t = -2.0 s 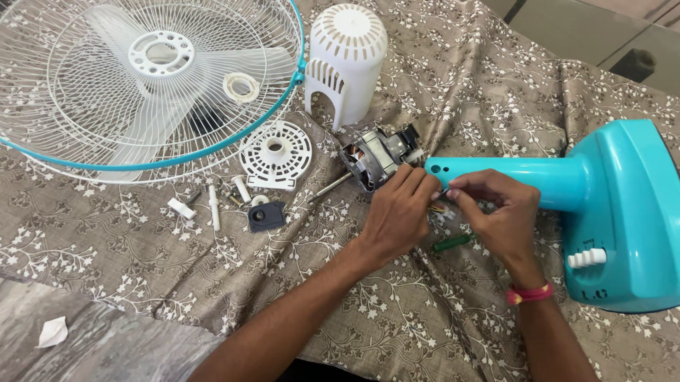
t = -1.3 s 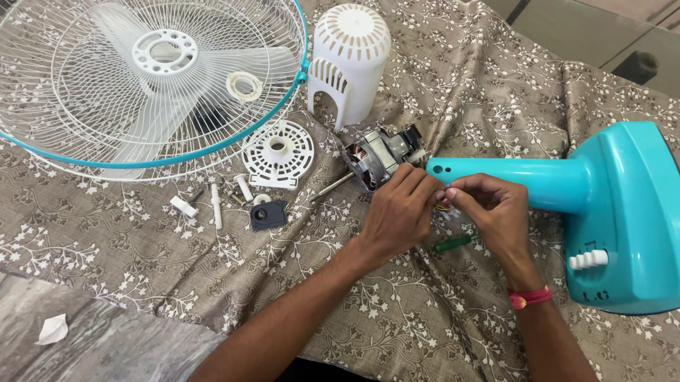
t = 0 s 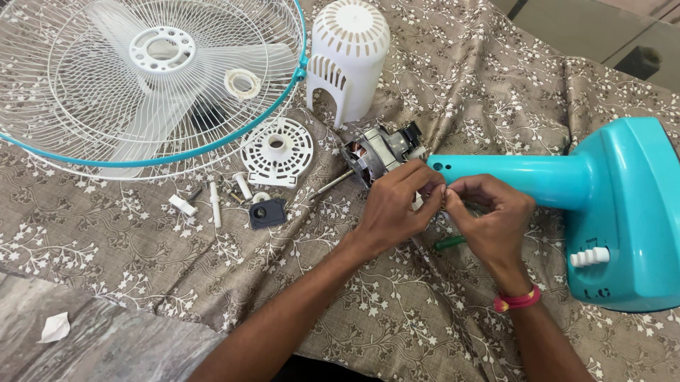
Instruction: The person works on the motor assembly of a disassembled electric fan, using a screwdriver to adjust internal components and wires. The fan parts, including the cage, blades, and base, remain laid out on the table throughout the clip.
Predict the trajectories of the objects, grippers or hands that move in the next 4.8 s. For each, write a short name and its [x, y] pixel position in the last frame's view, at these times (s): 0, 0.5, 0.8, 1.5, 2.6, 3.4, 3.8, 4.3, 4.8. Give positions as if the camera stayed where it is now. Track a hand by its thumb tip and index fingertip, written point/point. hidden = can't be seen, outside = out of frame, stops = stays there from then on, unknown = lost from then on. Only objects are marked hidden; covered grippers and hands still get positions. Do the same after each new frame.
left hand: [442, 191]/[440, 185] [441, 190]/[434, 185] [442, 192]/[435, 186] [444, 193]/[433, 183] [443, 193]/[431, 184] [436, 184]/[430, 179] [439, 188]/[433, 182] [428, 189]/[431, 187] [437, 183]/[432, 174]
right hand: [450, 189]/[453, 185] [451, 188]/[449, 184] [447, 190]/[446, 188] [447, 189]/[443, 192] [443, 190]/[442, 192] [451, 185]/[448, 187] [450, 184]/[448, 186] [446, 190]/[439, 196] [453, 187]/[450, 190]

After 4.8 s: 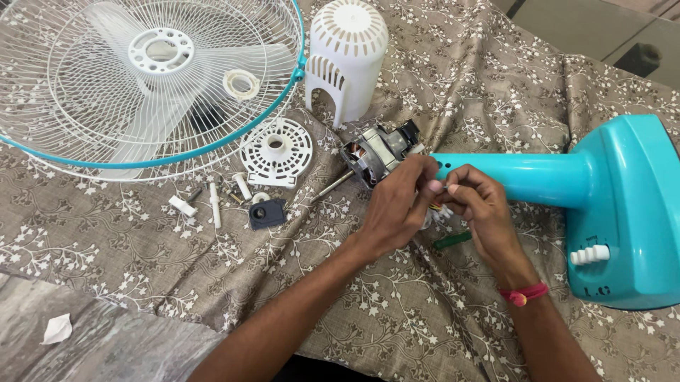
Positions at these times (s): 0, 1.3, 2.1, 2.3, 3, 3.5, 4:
left hand: [436, 182]/[431, 173] [441, 195]/[440, 187] [430, 191]/[443, 188] [427, 190]/[434, 186] [437, 187]/[440, 183] [430, 189]/[436, 188] [439, 193]/[441, 189]
right hand: [453, 186]/[450, 189] [452, 192]/[456, 186] [452, 192]/[444, 193] [481, 195]/[472, 201] [459, 190]/[460, 181] [456, 204]/[456, 184] [454, 200]/[458, 187]

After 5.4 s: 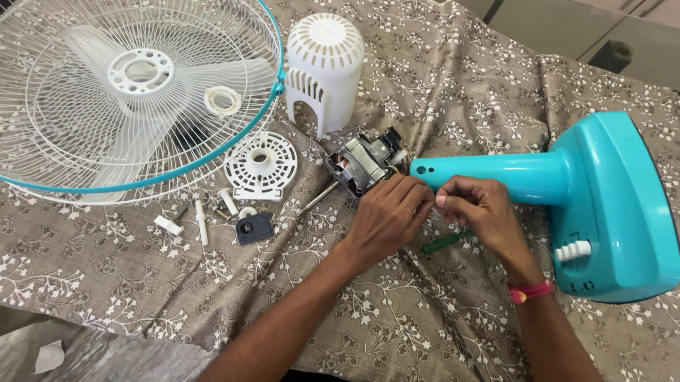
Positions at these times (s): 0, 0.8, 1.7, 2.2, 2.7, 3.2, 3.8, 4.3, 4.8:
left hand: [431, 203]/[423, 199] [414, 202]/[420, 194] [429, 207]/[424, 203] [420, 200]/[419, 194] [430, 203]/[423, 201] [427, 205]/[424, 200] [415, 204]/[421, 197] [430, 203]/[424, 200] [430, 203]/[425, 198]
right hand: [443, 197]/[442, 207] [435, 205]/[439, 191] [438, 195]/[439, 214] [437, 211]/[443, 188] [441, 198]/[443, 195] [438, 191]/[442, 216] [438, 208]/[441, 191] [438, 196]/[446, 196] [440, 186]/[439, 212]

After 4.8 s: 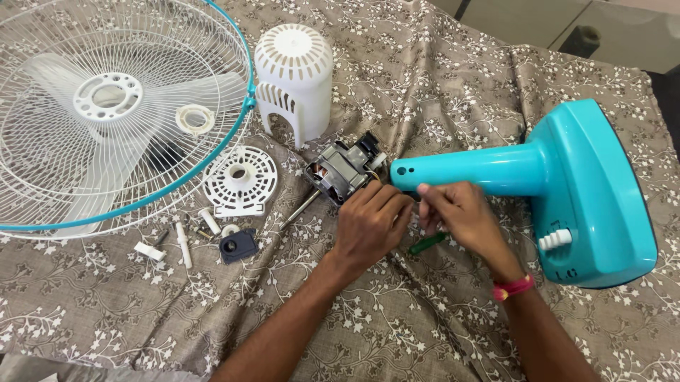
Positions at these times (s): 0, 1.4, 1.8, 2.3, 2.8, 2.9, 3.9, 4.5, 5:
right hand: [420, 188]/[421, 214] [435, 200]/[436, 196] [424, 201]/[428, 197] [431, 193]/[428, 206] [423, 203]/[428, 201] [424, 203]/[428, 202] [427, 211]/[428, 202] [430, 202]/[434, 206] [424, 210]/[429, 202]

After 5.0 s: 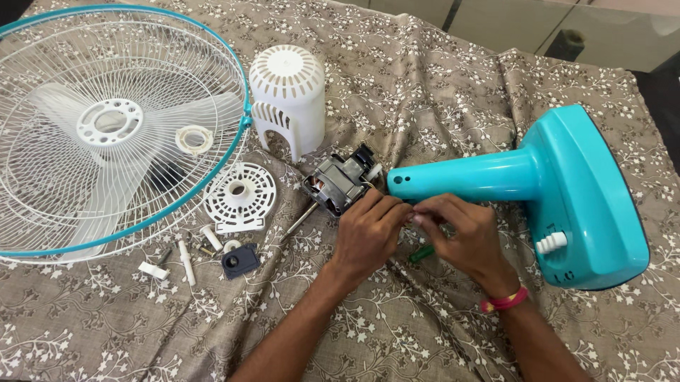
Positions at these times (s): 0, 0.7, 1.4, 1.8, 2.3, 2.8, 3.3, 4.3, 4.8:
bunch of thin coloured wires: [411, 215] [408, 215] [415, 213] [404, 222] [401, 220] [403, 218] [405, 217] [406, 223] [404, 228]
left hand: [405, 216]/[406, 208] [384, 216]/[401, 204] [400, 226]/[409, 228] [392, 222]/[404, 216] [391, 216]/[397, 210] [395, 234]/[396, 219] [386, 250]/[397, 212] [388, 219]/[394, 207] [392, 219]/[396, 204]
right hand: [416, 217]/[421, 209] [429, 202]/[425, 208] [427, 205]/[427, 210] [408, 230]/[412, 221] [406, 231]/[407, 224] [405, 220]/[406, 213] [407, 216]/[405, 211] [411, 230]/[412, 224] [411, 233]/[410, 223]

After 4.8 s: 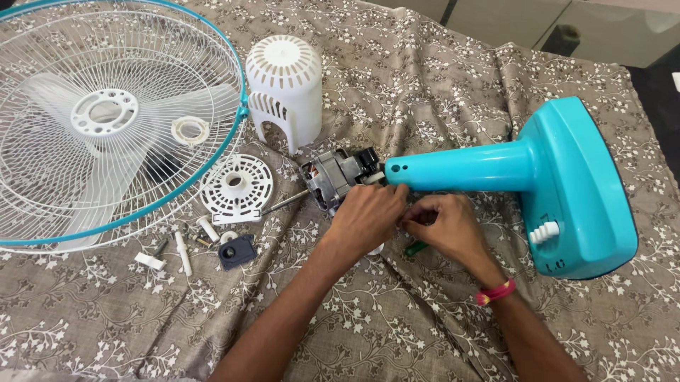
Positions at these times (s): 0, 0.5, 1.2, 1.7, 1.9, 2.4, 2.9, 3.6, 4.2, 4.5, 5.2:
green-handled screwdriver: [415, 248] [415, 248] [415, 248] [415, 248] [415, 248] [415, 248] [415, 248] [416, 222] [411, 194] [406, 196] [405, 195]
left hand: [390, 211]/[393, 196] [384, 202]/[388, 183] [383, 223]/[382, 217] [378, 224]/[381, 216] [381, 221]/[390, 212] [380, 222]/[384, 208] [384, 226]/[385, 214] [374, 216]/[381, 210] [385, 218]/[386, 207] stops
right hand: [408, 225]/[407, 216] [401, 227]/[404, 221] [404, 221]/[408, 219] [404, 221]/[408, 216] [404, 221]/[407, 215] [405, 220]/[409, 215] [406, 225]/[407, 219] [417, 230]/[411, 217] [418, 191]/[415, 171] [412, 195]/[407, 177] [408, 196]/[401, 178]

